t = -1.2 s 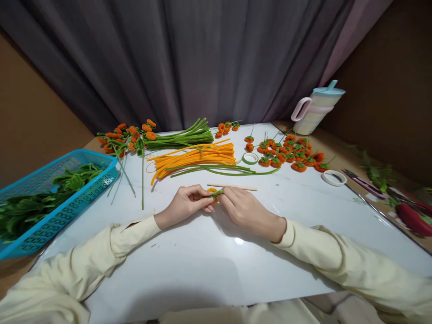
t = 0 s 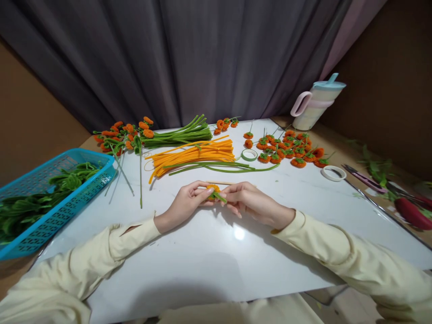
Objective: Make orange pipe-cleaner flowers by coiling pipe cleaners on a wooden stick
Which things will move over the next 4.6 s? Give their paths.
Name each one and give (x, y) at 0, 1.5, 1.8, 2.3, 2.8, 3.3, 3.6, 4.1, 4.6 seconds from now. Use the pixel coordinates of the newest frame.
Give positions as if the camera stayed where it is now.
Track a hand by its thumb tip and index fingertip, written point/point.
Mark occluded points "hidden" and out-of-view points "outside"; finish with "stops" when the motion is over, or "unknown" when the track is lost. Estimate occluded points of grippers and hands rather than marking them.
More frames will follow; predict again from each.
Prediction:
orange pipe-cleaner flower with green stem: (214, 193) (217, 203) (215, 203) (216, 199) (217, 202) (219, 200) (218, 199) (221, 203) (221, 192)
left hand: (217, 191)/(215, 189) (210, 202)/(209, 205) (209, 203)/(210, 203) (209, 200)/(215, 198) (210, 205)/(216, 202) (210, 204)/(216, 200) (210, 202)/(215, 198) (206, 209)/(215, 208) (220, 203)/(221, 191)
right hand: (221, 197)/(222, 203) (228, 204)/(226, 205) (226, 203)/(225, 207) (228, 202)/(221, 202) (228, 203)/(223, 203) (230, 203)/(223, 201) (231, 205)/(221, 200) (219, 212)/(212, 200) (224, 203)/(219, 187)

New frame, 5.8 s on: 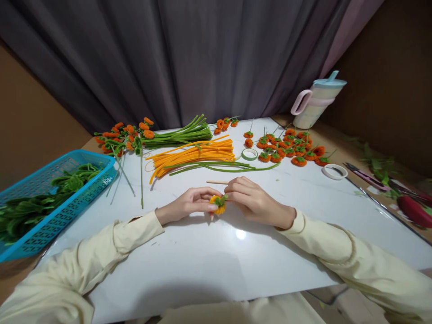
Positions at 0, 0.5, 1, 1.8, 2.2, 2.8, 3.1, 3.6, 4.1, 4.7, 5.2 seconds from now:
orange pipe-cleaner flower with green stem: (218, 203) (218, 203) (216, 201) (217, 196) (215, 194) (212, 193) (212, 194) (212, 197) (211, 196) (213, 201) (216, 196)
thin wooden stick: (228, 184) (228, 184) (228, 184) (228, 184) (228, 186) (225, 176) (231, 174) (214, 185) hidden hidden hidden
left hand: (218, 208)/(223, 200) (218, 212)/(219, 200) (217, 203)/(215, 197) (215, 199)/(213, 192) (214, 196)/(213, 187) (211, 192)/(209, 186) (211, 191)/(210, 187) (213, 193)/(212, 190) (211, 192)/(211, 189) (216, 197)/(214, 196) (215, 204)/(221, 204)
right hand: (233, 198)/(224, 203) (236, 196)/(225, 203) (232, 198)/(226, 203) (236, 184)/(227, 178) (241, 186)/(234, 184) (236, 175)/(234, 177) (235, 178)/(233, 179) (237, 179)/(221, 194) unknown

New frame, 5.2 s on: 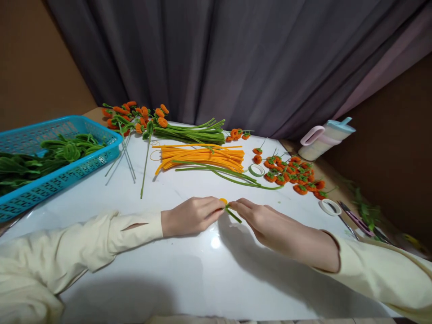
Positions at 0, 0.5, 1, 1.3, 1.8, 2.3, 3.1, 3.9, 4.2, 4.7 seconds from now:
thin wooden stick: hidden hidden (272, 245) (264, 246) (255, 220) (252, 217) (249, 217) (255, 202) (259, 203) (259, 203)
left hand: (222, 213)/(226, 214) (223, 214)/(228, 212) (221, 215)/(226, 213) (226, 205)/(222, 203) (229, 206)/(224, 203) (232, 208)/(226, 206) (233, 212)/(226, 203) (230, 208)/(225, 198) (232, 212)/(226, 203) (235, 216)/(229, 207)
right hand: (259, 223)/(229, 215) (260, 234)/(232, 222) (236, 223)/(229, 225) (240, 222)/(230, 222) (237, 219)/(229, 215) (234, 216)/(233, 220) (239, 215)/(237, 218) (245, 203)/(240, 199) (236, 214)/(235, 215) (239, 215)/(237, 219)

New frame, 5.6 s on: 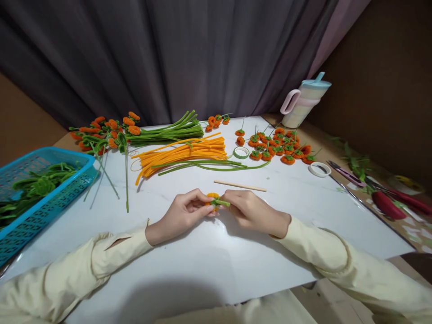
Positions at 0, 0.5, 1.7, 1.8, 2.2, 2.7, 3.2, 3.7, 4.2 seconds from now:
left hand: (215, 208)/(211, 206) (216, 208)/(210, 209) (216, 205)/(211, 204) (216, 204)/(211, 202) (216, 204)/(212, 203) (208, 194)/(209, 192) (208, 206)/(212, 202) (206, 209)/(207, 208) (206, 209)/(210, 206)
right hand: (227, 206)/(227, 214) (230, 209)/(230, 218) (226, 208)/(228, 215) (225, 207)/(229, 214) (220, 204)/(227, 214) (229, 199)/(221, 197) (227, 204)/(222, 203) (224, 213)/(223, 212) (225, 214)/(224, 215)

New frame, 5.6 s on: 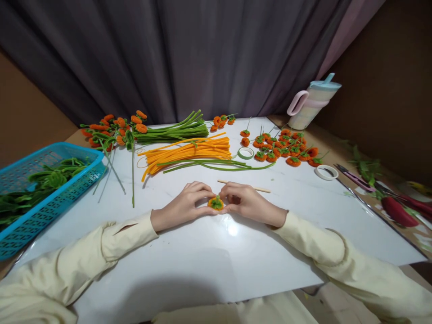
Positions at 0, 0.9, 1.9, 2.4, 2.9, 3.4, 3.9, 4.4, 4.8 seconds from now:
left hand: (217, 213)/(216, 201) (217, 209)/(222, 193) (216, 209)/(224, 198) (214, 207)/(224, 200) (214, 206)/(224, 200) (215, 206)/(223, 199) (215, 206)/(221, 199) (218, 210)/(216, 193) (215, 208)/(215, 201)
right hand: (219, 211)/(221, 203) (224, 204)/(219, 199) (221, 206)/(219, 202) (222, 203)/(218, 202) (221, 202)/(223, 204) (222, 202)/(223, 204) (220, 207)/(221, 200) (229, 197)/(225, 198) (228, 207)/(221, 206)

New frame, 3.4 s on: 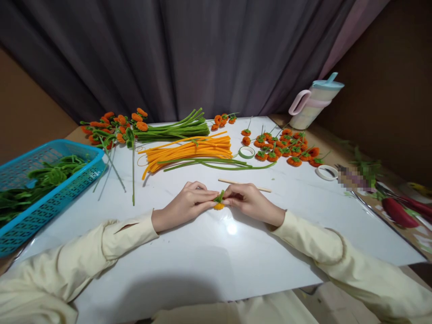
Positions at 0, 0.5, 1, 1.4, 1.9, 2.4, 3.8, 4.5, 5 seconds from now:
orange pipe-cleaner flower with green stem: (219, 202) (219, 202) (218, 199) (218, 202) (219, 201) (219, 201) (219, 201) (218, 201) (215, 195)
left hand: (215, 204)/(224, 198) (216, 205)/(221, 198) (218, 209)/(217, 192) (216, 206)/(216, 200) (214, 207)/(218, 201) (211, 211)/(215, 206) (218, 204)/(219, 200) (217, 200)/(220, 199) (214, 188)/(213, 198)
right hand: (222, 201)/(224, 202) (220, 206)/(221, 199) (229, 196)/(225, 196) (228, 206)/(222, 204) (225, 206)/(222, 205) (226, 210)/(226, 209) (220, 203)/(224, 200) (219, 201)/(224, 197) (222, 199)/(220, 196)

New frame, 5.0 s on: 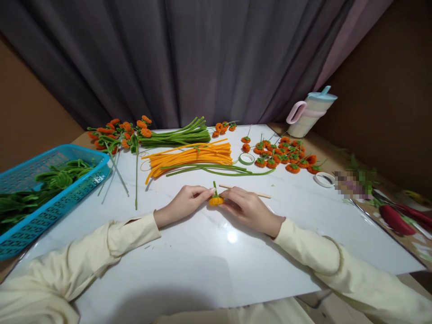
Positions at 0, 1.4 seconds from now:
orange pipe-cleaner flower with green stem: (216, 200) (216, 189)
left hand: (215, 193)/(214, 203) (215, 199)/(217, 186)
right hand: (222, 205)/(220, 201) (226, 195)/(221, 182)

